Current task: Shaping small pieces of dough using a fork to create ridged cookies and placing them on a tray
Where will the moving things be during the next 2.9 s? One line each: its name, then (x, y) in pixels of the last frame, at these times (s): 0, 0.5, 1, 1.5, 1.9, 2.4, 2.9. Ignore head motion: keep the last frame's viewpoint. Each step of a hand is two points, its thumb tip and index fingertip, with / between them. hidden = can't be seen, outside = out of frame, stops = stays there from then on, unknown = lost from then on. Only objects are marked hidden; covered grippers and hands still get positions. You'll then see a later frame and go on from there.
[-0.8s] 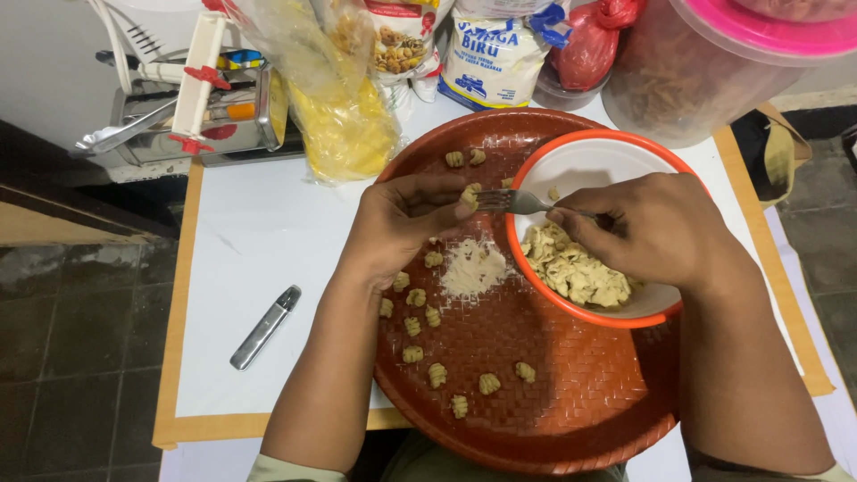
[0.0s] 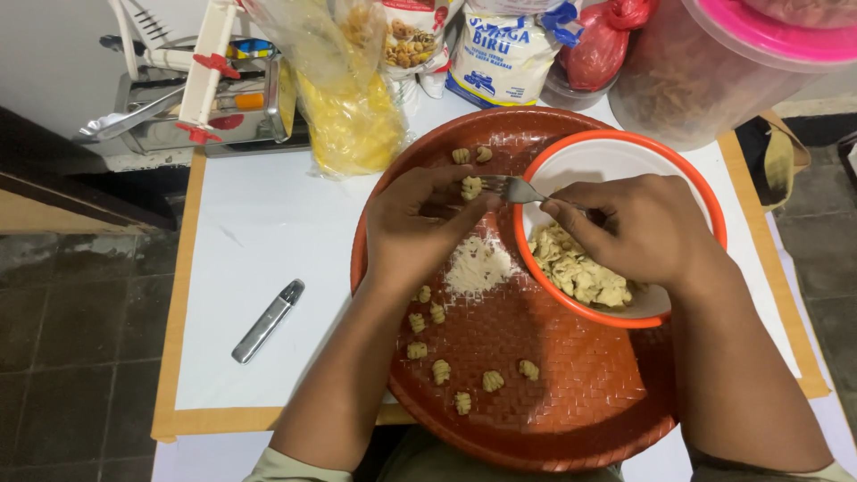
metal fork: (529, 193) (542, 167) (549, 161) (555, 151) (555, 151) (554, 147) (548, 152)
small ridged dough piece: (471, 187) (454, 180) (461, 191) (413, 242) (391, 258) hidden hidden
left hand: (493, 195)/(480, 166) (455, 188)/(455, 166) (460, 203)/(461, 172) (424, 250)/(422, 236) (392, 270)/(403, 252) (419, 207)/(415, 196) (422, 203)/(415, 188)
right hand: (557, 209)/(550, 207) (569, 186)/(565, 177) (575, 179)/(571, 171) (583, 167)/(580, 172) (581, 167)/(584, 185) (576, 163)/(575, 183) (570, 170)/(571, 177)

